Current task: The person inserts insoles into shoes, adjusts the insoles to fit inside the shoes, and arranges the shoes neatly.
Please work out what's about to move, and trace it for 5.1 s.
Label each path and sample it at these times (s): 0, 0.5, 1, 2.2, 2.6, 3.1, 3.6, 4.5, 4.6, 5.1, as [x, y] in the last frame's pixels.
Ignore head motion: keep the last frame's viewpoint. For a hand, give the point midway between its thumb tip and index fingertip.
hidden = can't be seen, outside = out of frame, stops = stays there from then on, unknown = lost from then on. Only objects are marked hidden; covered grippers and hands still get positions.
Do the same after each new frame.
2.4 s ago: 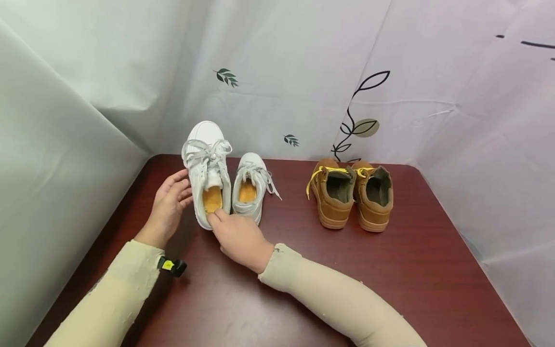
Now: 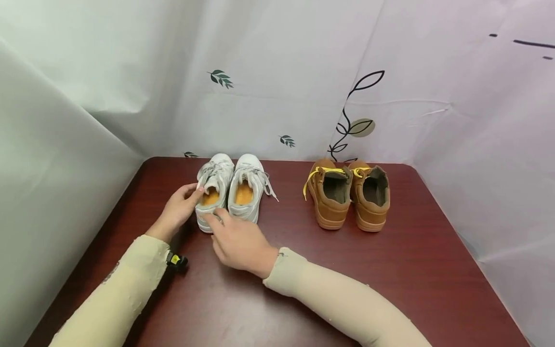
left hand: [192, 185] [202, 185] [220, 192] [221, 184] [226, 185] stops
right hand: [203, 226] [248, 216] [296, 207] [353, 182] [348, 182] stops

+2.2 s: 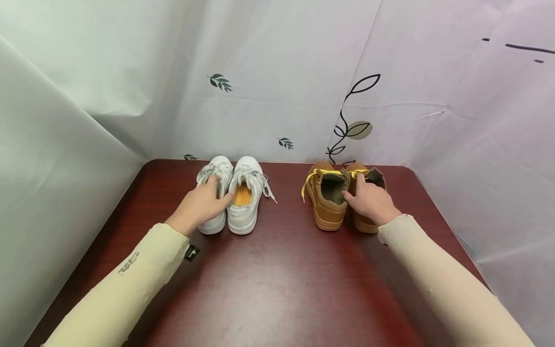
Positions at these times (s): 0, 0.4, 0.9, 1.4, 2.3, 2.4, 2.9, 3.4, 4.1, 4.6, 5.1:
white sneaker: [215, 192] [215, 192] [216, 192] [216, 193] [216, 192] [216, 191] [214, 193] [216, 196] [226, 203] [236, 203] [238, 204]
white sneaker: [245, 195] [245, 195] [245, 195] [245, 194] [245, 194] [245, 194] [244, 195] [246, 197] [258, 205] [268, 206] [270, 206]
brown shoe with yellow laces: [328, 196] [328, 196] [329, 196] [328, 196] [329, 196] [328, 195] [326, 196] [325, 196] [313, 204] [303, 206] [299, 206]
brown shoe with yellow laces: [367, 198] [367, 198] [365, 198] [359, 199] [359, 200] [359, 200] [358, 200] [355, 200] [345, 210] [334, 212] [330, 212]
left hand: [219, 186] [225, 186] [224, 184] [224, 184] [225, 184] [226, 185] [224, 186] [224, 191] [238, 199] [250, 203] [252, 201]
right hand: [350, 183] [345, 183] [344, 177] [344, 177] [345, 179] [345, 180] [344, 180] [341, 179] [328, 187] [317, 189] [312, 190]

